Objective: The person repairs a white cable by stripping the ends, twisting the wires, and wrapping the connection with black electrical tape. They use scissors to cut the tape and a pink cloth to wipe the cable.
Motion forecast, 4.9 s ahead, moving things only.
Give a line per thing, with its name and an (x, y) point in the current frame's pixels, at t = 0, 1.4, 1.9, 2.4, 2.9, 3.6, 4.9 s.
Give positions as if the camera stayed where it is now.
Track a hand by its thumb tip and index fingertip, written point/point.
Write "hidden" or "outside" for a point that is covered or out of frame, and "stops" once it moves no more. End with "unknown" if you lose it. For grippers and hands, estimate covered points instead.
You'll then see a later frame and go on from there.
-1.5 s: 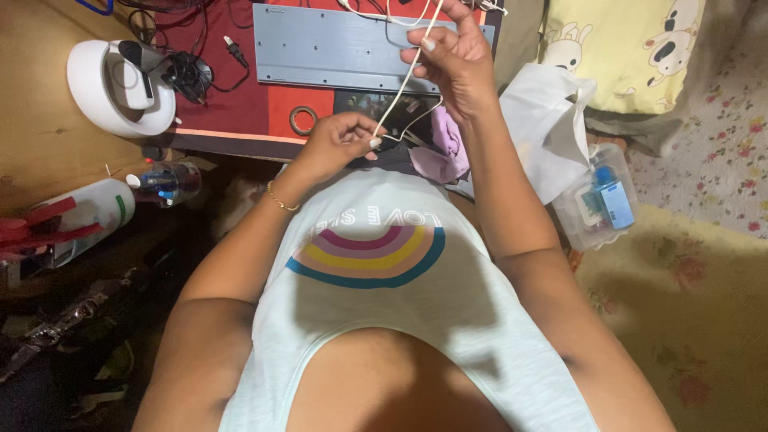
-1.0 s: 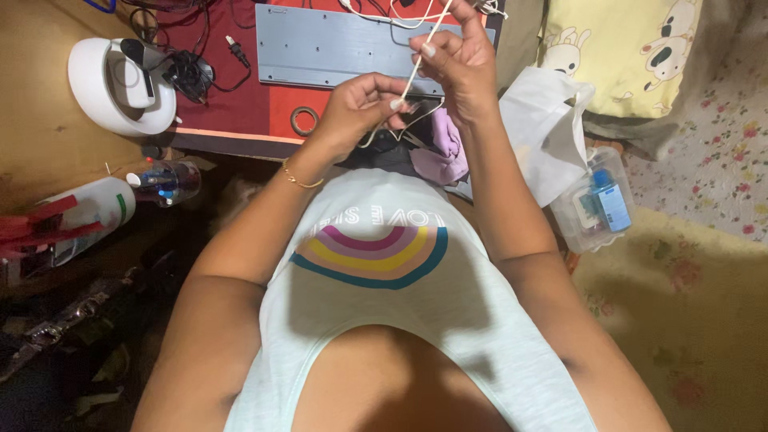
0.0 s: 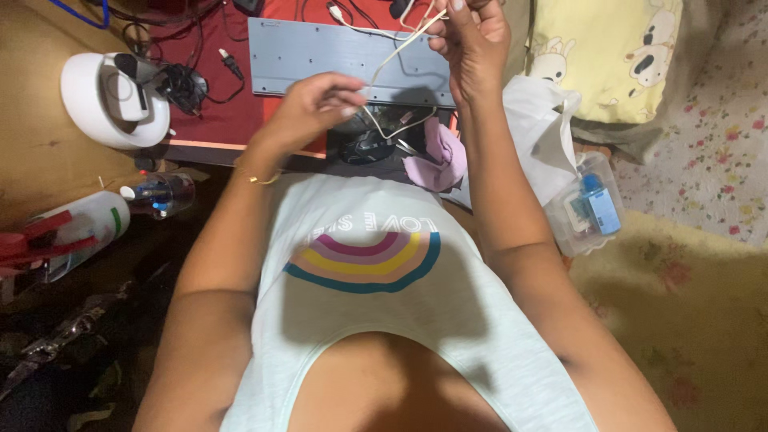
white cable: (382, 67) (354, 44) (314, 45) (335, 69) (376, 99) (385, 108) (381, 94)
roll of black electrical tape: hidden hidden (294, 131) (336, 149) (379, 144) (392, 157) (391, 141)
left hand: (345, 113)/(356, 91) (325, 65)/(338, 65) (304, 50)/(316, 50) (324, 82)/(338, 72) (374, 123)/(379, 100) (393, 139)/(391, 106) (378, 114)/(387, 113)
right hand: outside/(460, 0) outside (309, 143)/(305, 137) (367, 171)/(362, 157) (416, 130)/(403, 124) (405, 167)/(398, 134) (416, 141)/(415, 119)

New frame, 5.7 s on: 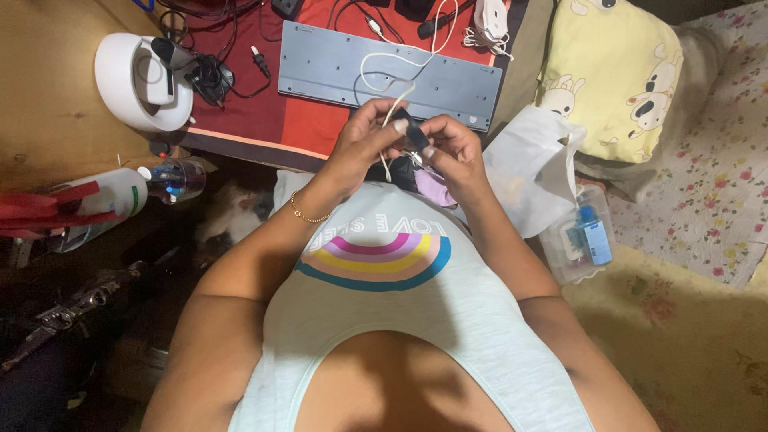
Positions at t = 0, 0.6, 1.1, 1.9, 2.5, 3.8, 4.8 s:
white cable: (396, 106) (402, 107) (402, 109) (388, 99) (387, 103) (426, 119) (427, 124)
left hand: (400, 125)/(404, 108) (417, 159)/(413, 107) (414, 156)/(413, 110) (411, 147)/(401, 94) (412, 149)/(401, 101) (406, 148)/(414, 130) (409, 146)/(406, 125)
right hand: (429, 152)/(421, 135) (433, 148)/(419, 143) (428, 146)/(415, 139) (415, 141)/(419, 118) (425, 133)/(427, 130) (420, 138)/(421, 131) (420, 135)/(444, 121)

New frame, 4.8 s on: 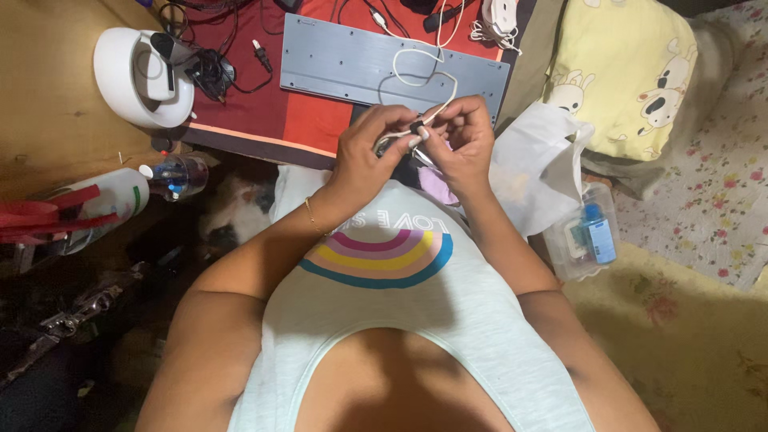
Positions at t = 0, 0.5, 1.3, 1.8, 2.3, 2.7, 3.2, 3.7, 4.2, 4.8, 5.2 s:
white cable: (430, 118) (432, 112) (416, 116) (404, 112) (387, 99) (383, 101) (370, 100) (395, 90) (404, 100) (422, 115) (418, 116)
roll of black electrical tape: (418, 132) (415, 131) (400, 129) (388, 89) (384, 55) (384, 54) (374, 74) (401, 124) (405, 125) (395, 90) (408, 79)
left hand: (411, 140)/(409, 118) (404, 128)/(412, 113) (392, 119)/(395, 113) (384, 113)/(387, 109) (373, 104)/(372, 99) (371, 105)/(368, 102) (360, 105)/(360, 103) (378, 96)/(377, 96) (385, 108)/(385, 113) (396, 119)/(393, 118) (401, 119)/(398, 117)
right hand: (422, 129)/(447, 114) (421, 126)/(450, 92) (437, 95)/(437, 93) (384, 81)/(393, 96) (380, 60)/(390, 70) (380, 69)/(390, 74) (380, 98)/(385, 92) (419, 110)/(405, 123) (405, 114)/(397, 99) (416, 93)/(410, 75) (422, 81)/(433, 79)

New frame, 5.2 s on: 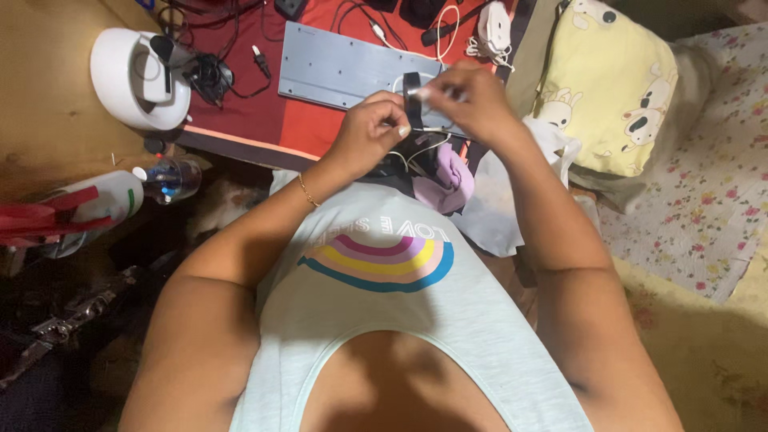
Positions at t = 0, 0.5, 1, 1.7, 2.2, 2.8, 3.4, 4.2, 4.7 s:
white cable: (422, 130) (399, 122) (401, 121) (406, 93) (415, 100) (412, 98) (422, 104) (430, 106) (425, 88)
roll of black electrical tape: (413, 94) (402, 77) (412, 90) (422, 131) (413, 123) (424, 106) (431, 120) (433, 132) (409, 121)
left hand: (405, 132)/(402, 130) (393, 124)/(387, 129) (389, 113)/(385, 120) (386, 101)/(388, 108) (397, 104)/(393, 111) (388, 99)/(385, 83) (416, 113)/(407, 111) (425, 117)/(423, 122) (427, 98)/(423, 99)
right hand: (427, 96)/(438, 95) (408, 103)/(406, 99) (424, 116)/(420, 102) (419, 143)/(422, 141) (411, 114)/(406, 99) (408, 108)/(415, 110) (413, 130)/(421, 117) (436, 133)/(437, 114) (431, 110)/(419, 104)

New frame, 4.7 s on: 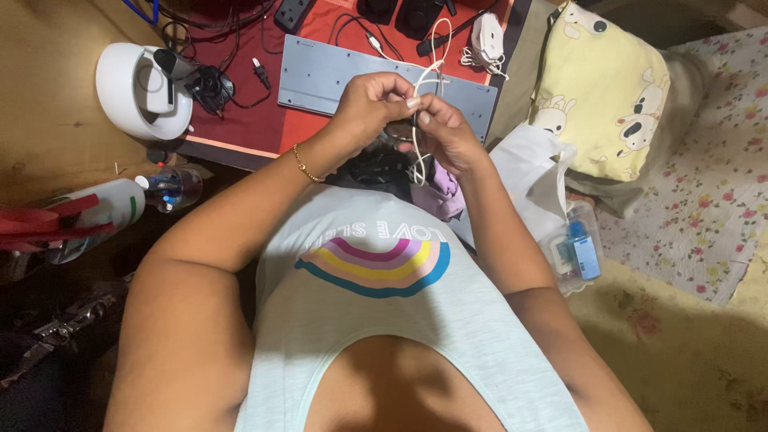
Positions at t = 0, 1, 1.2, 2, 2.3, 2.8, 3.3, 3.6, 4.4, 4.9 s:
white cable: (416, 94) (405, 73) (403, 76) (407, 89) (414, 85) (416, 77) (408, 76) (408, 89) (421, 100) (423, 111)
roll of black electrical tape: (402, 126) (403, 101) (405, 98) (420, 107) (425, 109) (424, 115) (421, 121) (430, 110) (456, 66) (457, 69)
left hand: (418, 103)/(415, 104) (398, 69)/(399, 76) (395, 73)/(393, 76) (400, 93)/(372, 85) (401, 91)/(407, 69) (405, 82)/(399, 83) (392, 84)/(397, 76) (394, 90)/(401, 85) (410, 106)/(417, 100) (404, 111)/(414, 107)
right hand: (423, 114)/(411, 109) (396, 130)/(416, 103) (399, 119)/(424, 98) (417, 112)/(436, 104) (417, 117)/(436, 107) (412, 117)/(427, 101) (418, 122)/(427, 113) (440, 111)/(451, 99) (442, 91)/(475, 40) (447, 95)/(474, 42)

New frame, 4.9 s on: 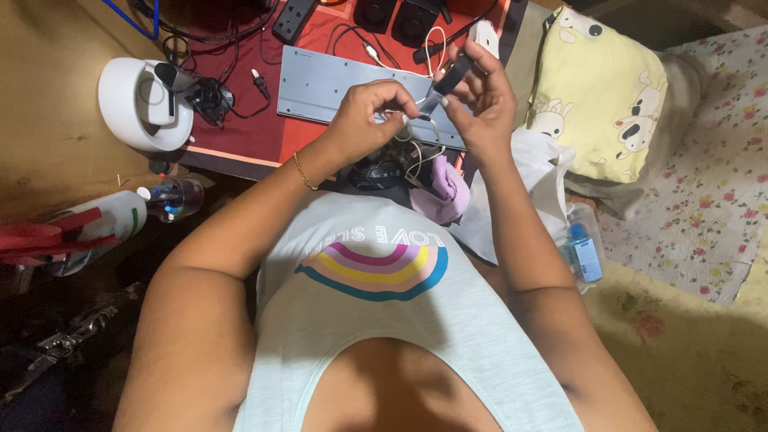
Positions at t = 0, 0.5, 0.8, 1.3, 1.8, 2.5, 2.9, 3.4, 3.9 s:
white cable: (420, 116) (421, 112) (422, 105) (418, 82) (417, 75) (410, 80) (399, 85) (394, 99) (384, 100)
roll of black electrical tape: (454, 73) (438, 82) (413, 109) (402, 115) (411, 105) (409, 109) (395, 114) (392, 125) (390, 130)
left hand: (401, 116)/(412, 112) (412, 113)/(410, 100) (410, 105)/(405, 92) (405, 82)/(398, 73) (406, 79)/(398, 70) (402, 90)/(401, 78) (386, 88)/(386, 74) (377, 98)/(383, 86) (371, 101)/(377, 96)
right hand: (445, 99)/(469, 46) (433, 102)/(459, 56) (429, 113)/(420, 92) (406, 134)/(423, 88) (401, 125)/(425, 98) (416, 97)/(413, 85) (399, 104)/(397, 108) (392, 110)/(391, 111) (377, 137)/(384, 116)

